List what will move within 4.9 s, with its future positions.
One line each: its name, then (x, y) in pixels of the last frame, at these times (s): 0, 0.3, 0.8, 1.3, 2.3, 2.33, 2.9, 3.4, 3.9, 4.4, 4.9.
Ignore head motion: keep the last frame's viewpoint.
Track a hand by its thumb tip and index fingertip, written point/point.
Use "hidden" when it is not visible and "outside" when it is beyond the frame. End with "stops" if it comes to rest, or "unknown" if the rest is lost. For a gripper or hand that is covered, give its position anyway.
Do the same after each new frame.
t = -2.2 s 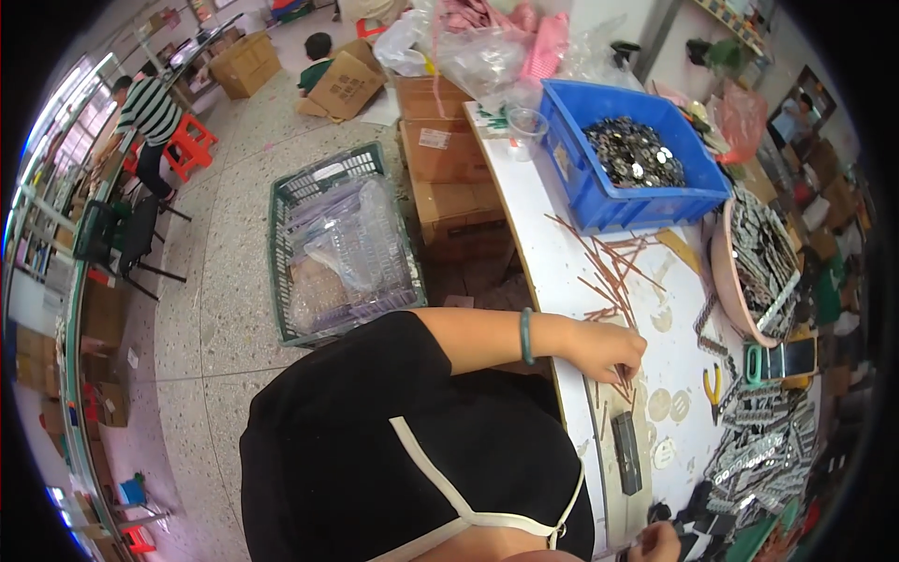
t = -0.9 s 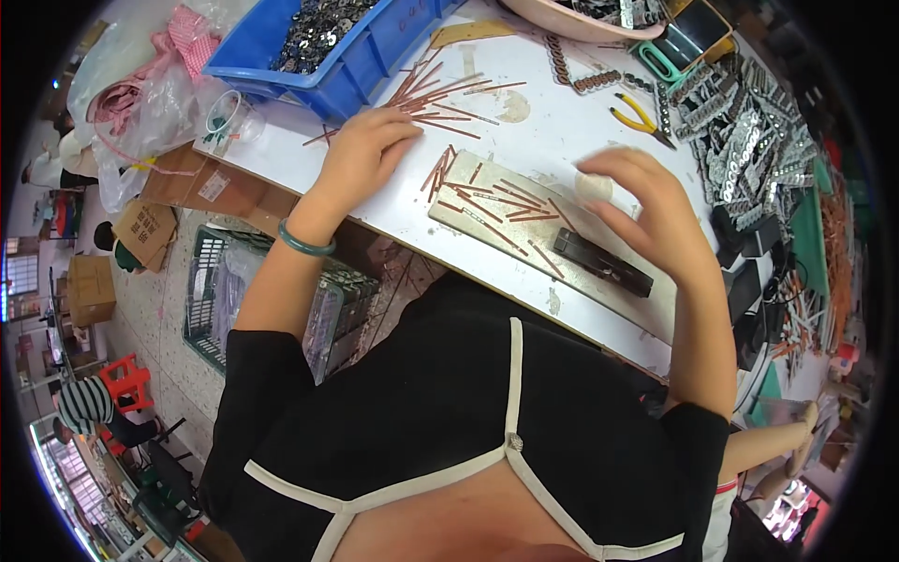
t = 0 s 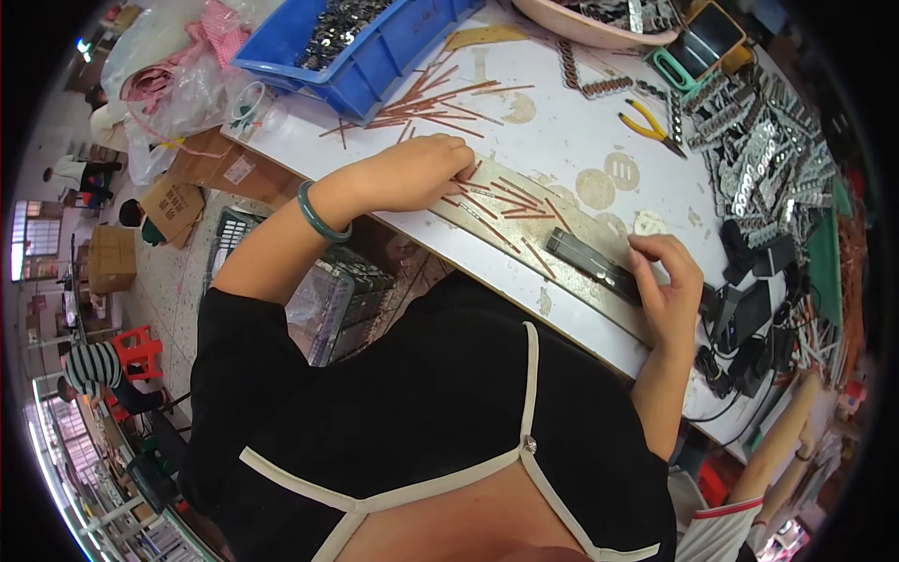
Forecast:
large bunch of thin copper-colored strips: (421, 103) (421, 103) (418, 120) (454, 119) (413, 137) (413, 137) (416, 140) (443, 121) (391, 152) (394, 149) (415, 132)
left hand: (458, 191)/(458, 177) (458, 187)/(457, 172) (451, 129)/(449, 115) (500, 130)/(508, 121) (436, 153)/(425, 125) (433, 151)/(421, 122) (434, 156)/(431, 120) (473, 136)/(478, 107) (363, 150)/(359, 134) (393, 187)/(372, 147) (448, 170)/(423, 121)

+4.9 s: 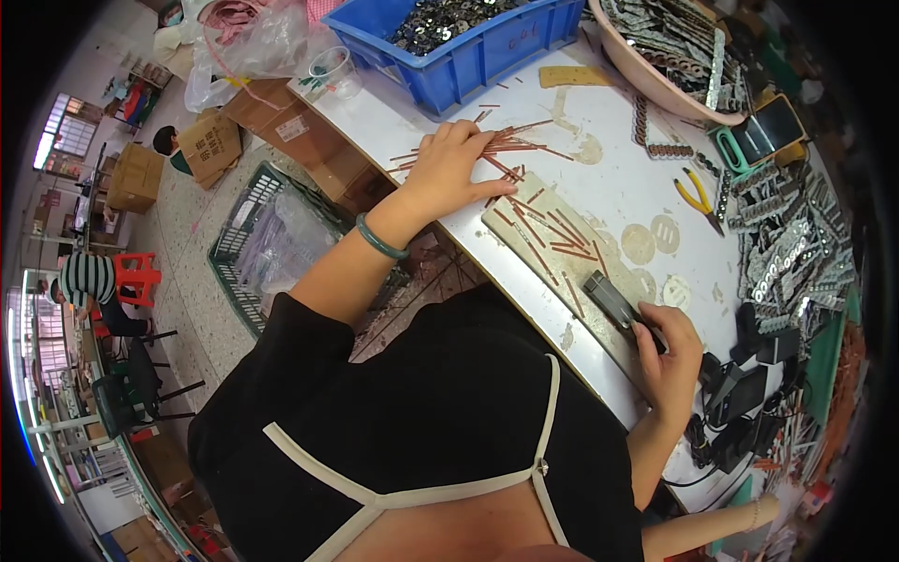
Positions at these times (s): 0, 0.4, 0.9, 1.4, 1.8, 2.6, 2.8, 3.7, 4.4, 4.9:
large bunch of thin copper-colored strips: (489, 143) (488, 142) (486, 137) (502, 140) (508, 142) (521, 122) (511, 91) (633, 255) (852, 365) hidden
left hand: (507, 188)/(495, 135) (485, 160)/(480, 125) (473, 143)/(471, 134) (474, 152)/(481, 133) (504, 168)/(506, 130) (489, 135)/(494, 129) (480, 116)/(487, 107) (649, 268)/(657, 260) (449, 128)/(450, 110) (518, 141)/(528, 110)
right hand: (645, 328)/(649, 311) (640, 333)/(648, 313) (638, 336)/(646, 314) (637, 340)/(644, 317) (640, 334)/(645, 310) (641, 329)/(644, 307) (645, 325)/(648, 306) (623, 268)/(601, 273) unknown

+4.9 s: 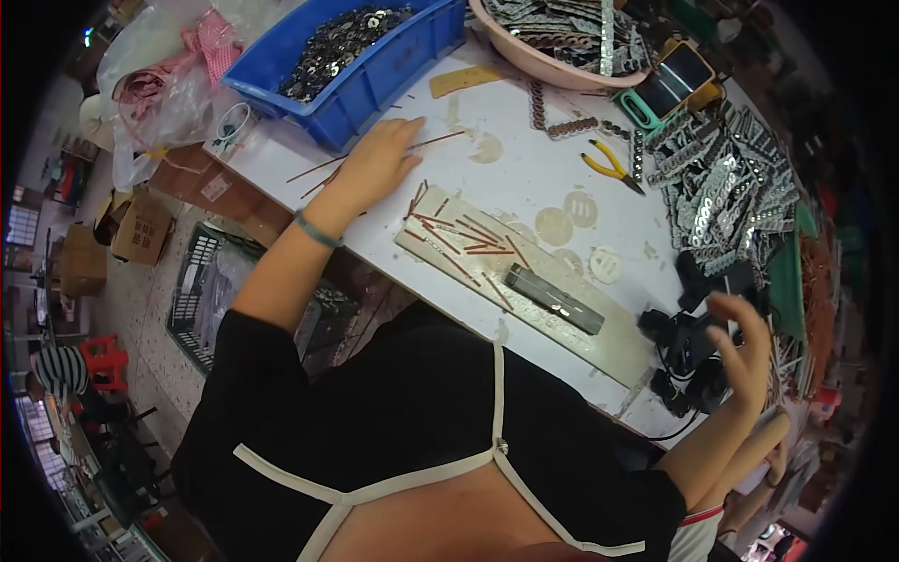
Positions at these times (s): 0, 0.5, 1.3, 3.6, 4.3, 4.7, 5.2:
flat yellow-brown card: (466, 79) (466, 79) (466, 79) (466, 79) (466, 79) (466, 79) (511, 123)
small bunch of long copper-colored strips: (337, 163) (355, 176) (378, 185) hidden hidden hidden hidden
left hand: (418, 157)/(423, 124) (356, 174)/(345, 160) (365, 184)/(368, 177) (448, 224)/(462, 197) (388, 200)/(390, 164) (467, 137)/(452, 126) (482, 114)/(492, 110)
right hand: (714, 334)/(718, 301) (678, 348)/(682, 318) (649, 307)/(649, 282) (617, 361)/(630, 324) (557, 340)/(585, 292) unknown

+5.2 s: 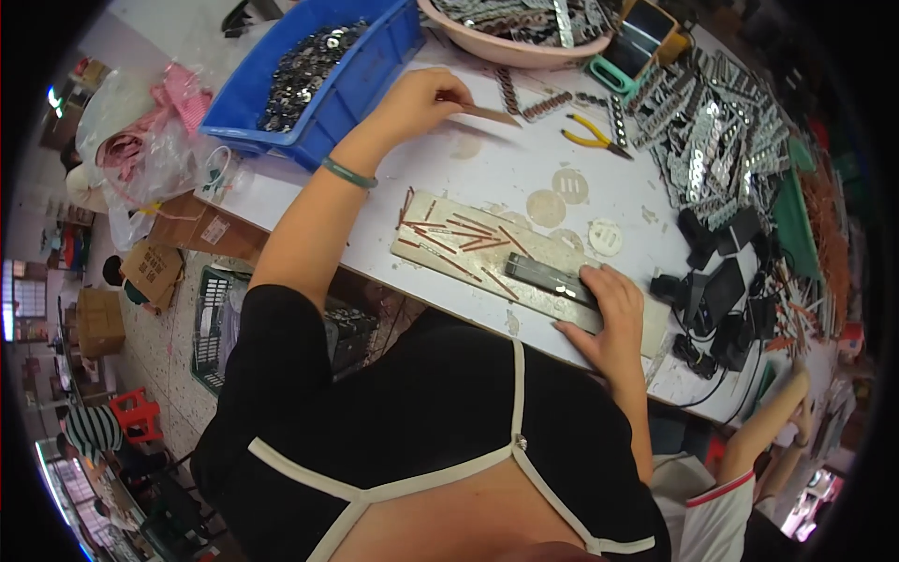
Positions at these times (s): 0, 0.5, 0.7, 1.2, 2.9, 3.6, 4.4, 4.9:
flat yellow-brown card: (485, 112) (489, 188) (410, 178) (342, 157) (385, 187) (410, 129) stops
small bunch of short copper-colored strips: (340, 219) (340, 219) (340, 219) (340, 219) (369, 168) (366, 171) (361, 182) (359, 168)
left hand: (455, 109)/(464, 104) (470, 174)/(492, 178) (383, 168)/(406, 165) (326, 184)/(339, 169) (383, 210)/(380, 176) (396, 217)/(404, 200) (367, 194)/(360, 172) (344, 180)/(353, 172)

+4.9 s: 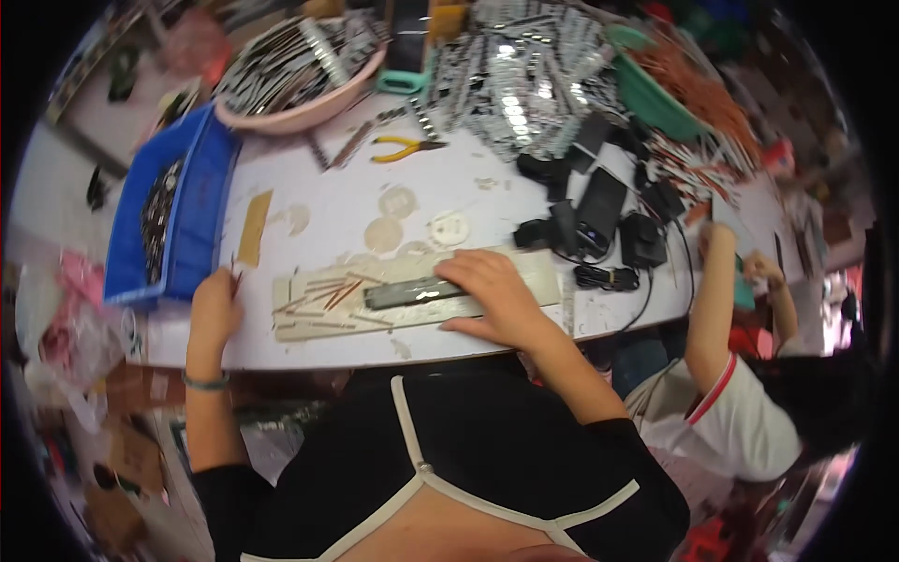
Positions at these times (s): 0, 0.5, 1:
small bunch of short copper-colored strips: (235, 275) (371, 274) (584, 169)
left hand: (229, 290)/(233, 280) (361, 263)/(361, 235) (332, 257)/(333, 222)
right hand: (452, 323)/(447, 269) (391, 279)/(378, 273) (592, 162)/(582, 172)

